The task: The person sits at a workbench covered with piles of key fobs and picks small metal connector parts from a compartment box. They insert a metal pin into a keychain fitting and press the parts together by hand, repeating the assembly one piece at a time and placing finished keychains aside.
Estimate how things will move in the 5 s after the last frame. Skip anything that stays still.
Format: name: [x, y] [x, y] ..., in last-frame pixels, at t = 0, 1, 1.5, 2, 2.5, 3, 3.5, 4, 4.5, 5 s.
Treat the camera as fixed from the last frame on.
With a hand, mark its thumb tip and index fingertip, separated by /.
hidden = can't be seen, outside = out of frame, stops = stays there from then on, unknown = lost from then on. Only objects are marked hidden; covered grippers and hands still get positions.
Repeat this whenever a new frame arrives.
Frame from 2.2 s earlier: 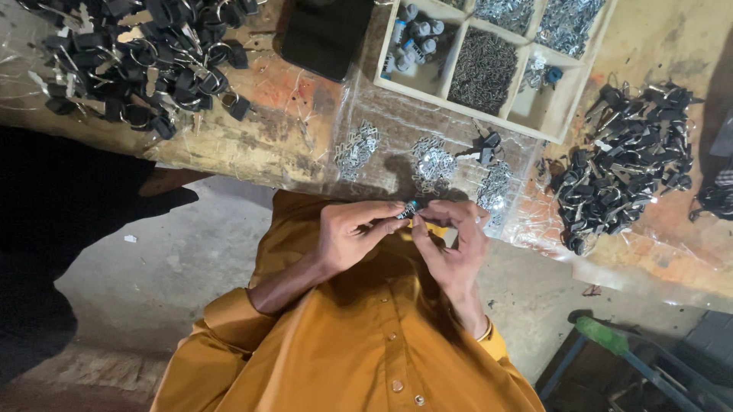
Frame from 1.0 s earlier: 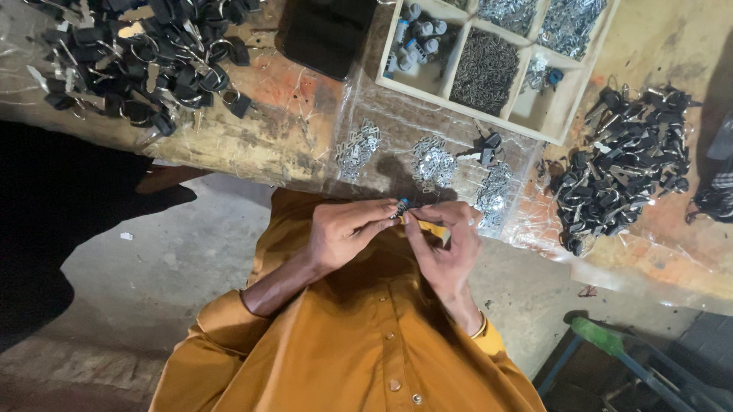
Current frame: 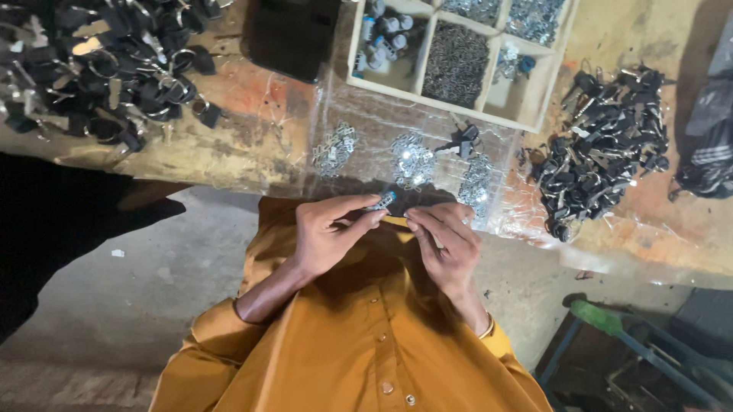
small metal lock cylinder with blue tip: [383, 201] [377, 206] [383, 205] [382, 206] [383, 203] [393, 226] [391, 212] [381, 204] [392, 214] hidden
black-headed keys on a ring: [464, 141] [464, 141] [464, 141] [464, 141] [464, 141] [464, 141] [527, 184] [424, 211] [440, 214] hidden
left hand: [374, 216]/[375, 196] [366, 220]/[367, 201] [373, 220]/[375, 204] [371, 221]/[373, 204] [373, 219]/[373, 200] [380, 238]/[390, 226] [388, 219]/[388, 202] [380, 210]/[381, 195] [391, 219]/[384, 205] [388, 206]/[383, 189]
right hand: [409, 223]/[412, 216] [403, 222]/[407, 215] [392, 217]/[401, 209] [410, 222]/[419, 207] [391, 218]/[400, 206] [391, 239]/[400, 219] [515, 179]/[526, 172] [421, 219]/[426, 201] [414, 222]/[410, 207] outside

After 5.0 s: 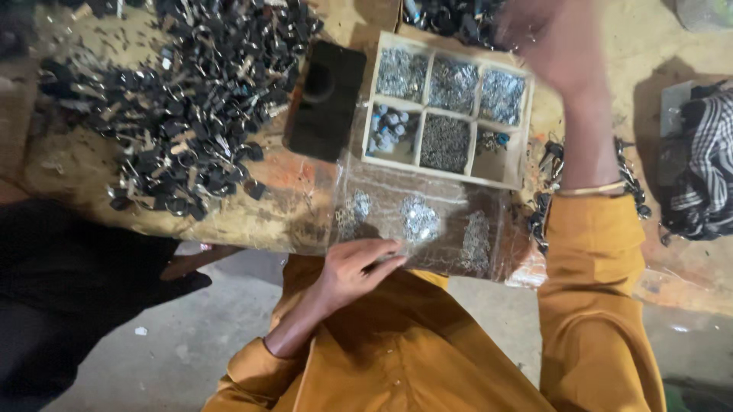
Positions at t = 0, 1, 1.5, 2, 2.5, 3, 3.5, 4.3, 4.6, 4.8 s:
black-headed keys on a ring: hidden [522, 204] [475, 197] [462, 189] stops
left hand: [401, 260]/[396, 245] [403, 210]/[403, 201] [381, 144]/[387, 136] [442, 145]/[448, 130] [438, 137]/[444, 119] [440, 145]/[441, 127] stops
right hand: [513, 7]/outside [527, 204]/[524, 187] [469, 201]/[465, 190] [458, 155]/[463, 141] [462, 138]/[464, 130] [459, 136]/[457, 125] [458, 141]/[455, 129] [451, 141]/[453, 128] stops

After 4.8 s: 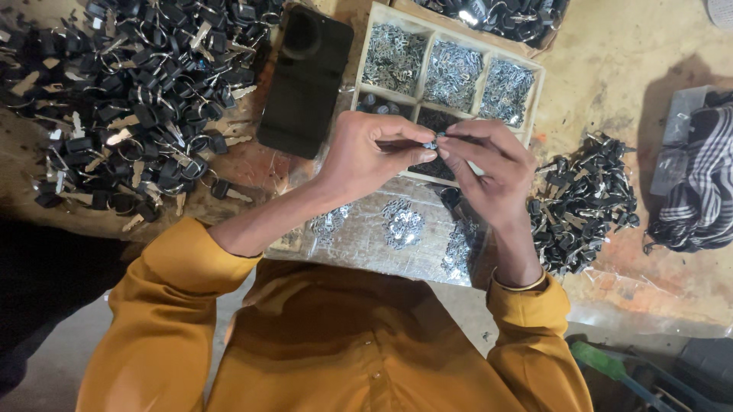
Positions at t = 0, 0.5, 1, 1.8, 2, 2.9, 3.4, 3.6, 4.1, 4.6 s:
right hand: [444, 149]/[445, 140] [450, 143]/[447, 133] [443, 152]/[441, 137] [458, 129]/[463, 125] [456, 130]/[469, 126] [438, 142]/[440, 144] [439, 156]/[443, 145] [438, 158]/[440, 149] [437, 147]/[443, 143] [445, 142]/[446, 134]

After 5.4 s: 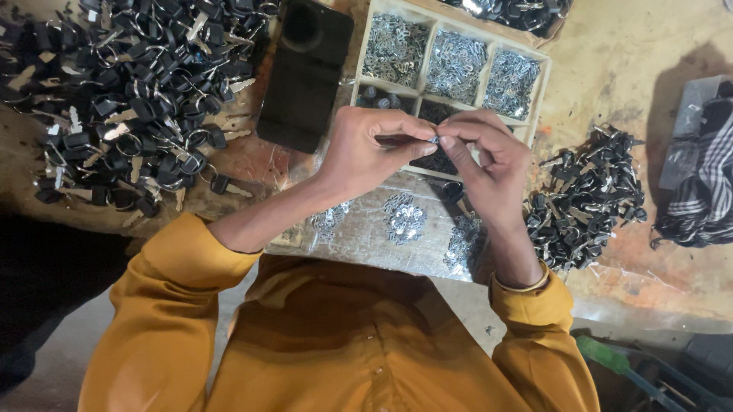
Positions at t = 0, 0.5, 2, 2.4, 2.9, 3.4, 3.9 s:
right hand: [443, 141]/[443, 129] [450, 143]/[455, 133] [454, 130]/[462, 128] [456, 133]/[457, 129] [453, 132]/[454, 127] [454, 130]/[448, 119] [456, 201]/[460, 193]

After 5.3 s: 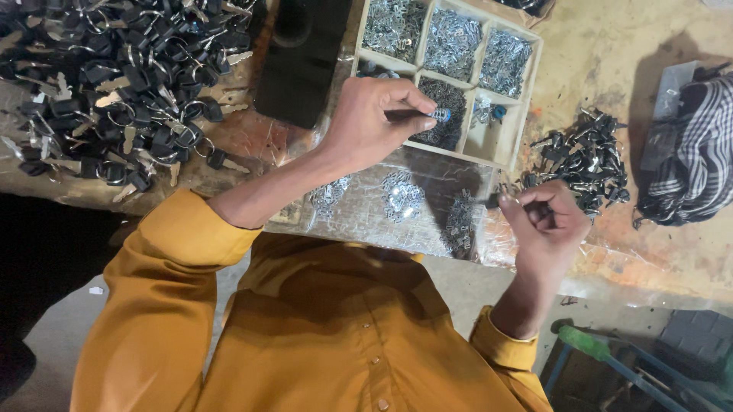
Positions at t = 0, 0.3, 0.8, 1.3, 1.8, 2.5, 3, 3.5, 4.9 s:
small metal lock cylinder with blue tip: [440, 114] [440, 115] [440, 114] [434, 117] [322, 190] [326, 231] [375, 235] stops
black-headed keys on a ring: [504, 199] [495, 204] [457, 173] [453, 170] stops
left hand: [430, 120]/[433, 111] [431, 121]/[431, 110] [431, 122]/[432, 110] [419, 126]/[420, 111] [314, 200]/[308, 178] [320, 243]/[315, 227] [367, 249]/[367, 231] [369, 249]/[370, 234] [366, 251]/[366, 238]
right hand: [503, 201]/[516, 199] [497, 213]/[508, 211] [452, 180]/[461, 169] [455, 182]/[457, 172] [338, 246]/[347, 217] [358, 249]/[363, 226] [403, 238]/[406, 229] [391, 246]/[409, 231] [380, 247]/[392, 234]

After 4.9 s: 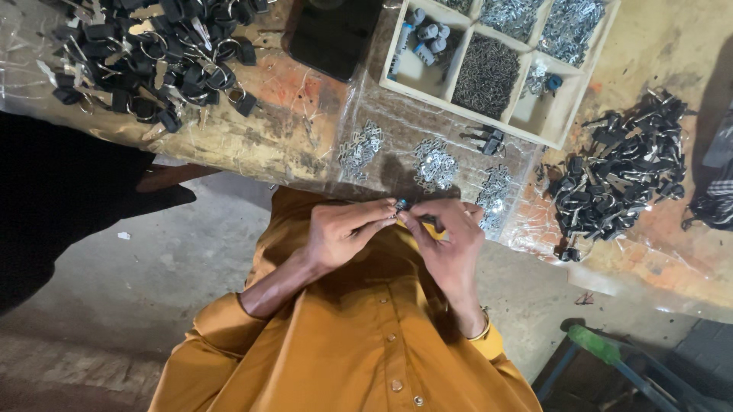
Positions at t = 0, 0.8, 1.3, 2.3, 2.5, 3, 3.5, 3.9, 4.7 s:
small metal lock cylinder with blue tip: [399, 207] [401, 207] [401, 206] [400, 209] [394, 206] [397, 202] [400, 203] [376, 200] [401, 202]
left hand: [388, 220]/[390, 206] [393, 217]/[392, 203] [393, 219]/[392, 200] [392, 221]/[391, 206] [386, 218]/[386, 201] [391, 213]/[388, 199] [389, 214]/[391, 198] [368, 212]/[365, 198] [391, 215]/[390, 199]
right hand: [404, 217]/[418, 205] [425, 215]/[430, 207] [417, 218]/[422, 204] [443, 218]/[469, 195] [436, 232]/[456, 207] [423, 219]/[429, 211] [408, 216]/[430, 201] [383, 219]/[396, 196] [431, 207]/[436, 198]

